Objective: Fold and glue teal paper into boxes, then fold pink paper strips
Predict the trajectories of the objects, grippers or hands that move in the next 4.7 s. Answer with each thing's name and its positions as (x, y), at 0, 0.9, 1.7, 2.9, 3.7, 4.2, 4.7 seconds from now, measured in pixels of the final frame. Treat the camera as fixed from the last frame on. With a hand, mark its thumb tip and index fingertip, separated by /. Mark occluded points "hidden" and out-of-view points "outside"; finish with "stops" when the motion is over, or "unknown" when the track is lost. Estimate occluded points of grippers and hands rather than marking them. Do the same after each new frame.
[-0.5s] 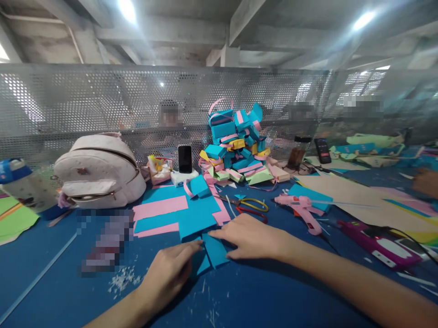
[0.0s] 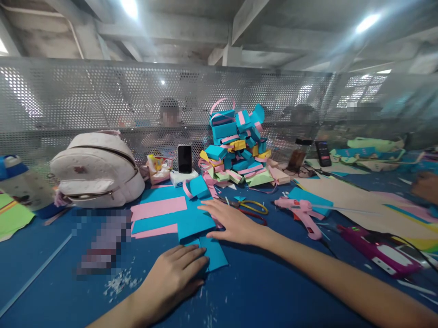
teal paper box with flap: (201, 234) (203, 233) (203, 240) (226, 286) (229, 274) (224, 264) (226, 270)
left hand: (204, 280)/(211, 260) (196, 262)/(205, 256) (182, 237)/(195, 246) (202, 272)/(210, 270) (205, 293)/(227, 265) (201, 278)/(223, 273) (198, 301)/(221, 276)
right hand: (207, 237)/(198, 210) (208, 223)/(206, 209) (208, 234)/(196, 211) (217, 256)/(223, 247) (219, 246)/(217, 241) (222, 242)/(213, 240) (219, 238)/(216, 245)

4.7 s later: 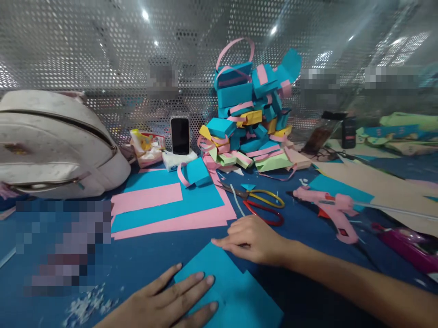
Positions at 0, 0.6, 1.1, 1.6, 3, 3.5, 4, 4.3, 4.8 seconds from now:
teal paper box with flap: (231, 293) (225, 311) stops
left hand: outside/(226, 310) outside unknown
right hand: (222, 245)/(217, 249) (220, 247)/(231, 258) (222, 250)/(229, 258) (224, 253)/(220, 256) (224, 253)/(217, 252) stops

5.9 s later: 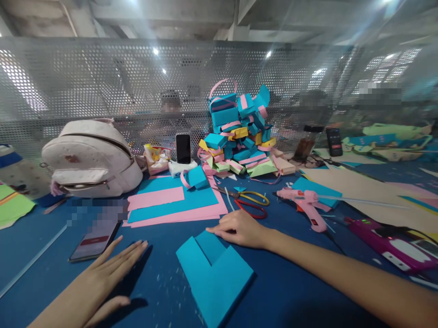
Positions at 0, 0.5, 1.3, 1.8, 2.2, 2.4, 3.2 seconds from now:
teal paper box with flap: (214, 272) (214, 273) (219, 269) (222, 264) stops
left hand: (131, 296)/(145, 248) (145, 285)/(158, 252) outside/(213, 263) (202, 292)/(219, 262) (198, 319)/(218, 263) (196, 327)/(217, 263) (199, 293)/(210, 260)
right hand: (214, 232)/(214, 237) (214, 232)/(212, 238) (214, 239)/(203, 221) (216, 248)/(207, 227) (215, 239)/(207, 228) (214, 240)/(208, 228) (213, 240)/(209, 240)

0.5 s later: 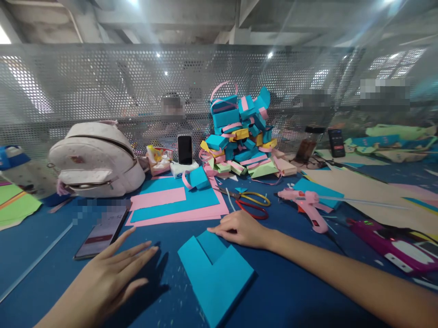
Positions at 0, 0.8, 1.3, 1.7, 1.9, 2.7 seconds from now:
teal paper box with flap: (215, 272) (220, 268) (223, 263) stops
left hand: (147, 283)/(160, 250) outside/(214, 262) (202, 290)/(220, 261) (199, 316)/(218, 261) (197, 323)/(217, 262) (200, 292)/(211, 259)
right hand: (215, 232)/(213, 238) (215, 239)/(204, 221) (216, 247)/(208, 227) (216, 239)/(208, 228) (215, 239)/(209, 228) (214, 239)/(210, 240)

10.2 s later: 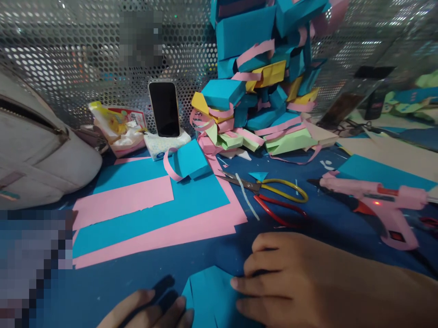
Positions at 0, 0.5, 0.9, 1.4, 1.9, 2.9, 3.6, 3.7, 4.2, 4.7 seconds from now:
teal paper box with flap: hidden (218, 304) (222, 319) outside outside outside outside outside outside outside

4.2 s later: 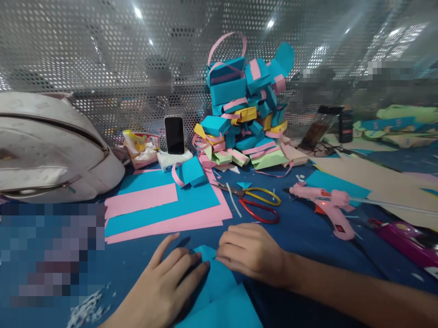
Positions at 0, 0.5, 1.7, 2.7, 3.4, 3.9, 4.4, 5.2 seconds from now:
teal paper box with flap: (219, 301) (219, 301) (217, 307) (215, 305) (212, 294) (215, 299) stops
left hand: (194, 276)/(210, 264) (195, 277)/(211, 264) (197, 283)/(215, 262) (177, 287)/(189, 277) (175, 291)/(191, 277) (177, 304)/(196, 273) (175, 306)/(195, 273) (173, 298)/(193, 270)
right hand: (217, 256)/(221, 258) (216, 255)/(221, 260) (237, 271)/(230, 265) (222, 266)/(209, 262) (221, 262)/(210, 262) (223, 265)/(210, 263) stops

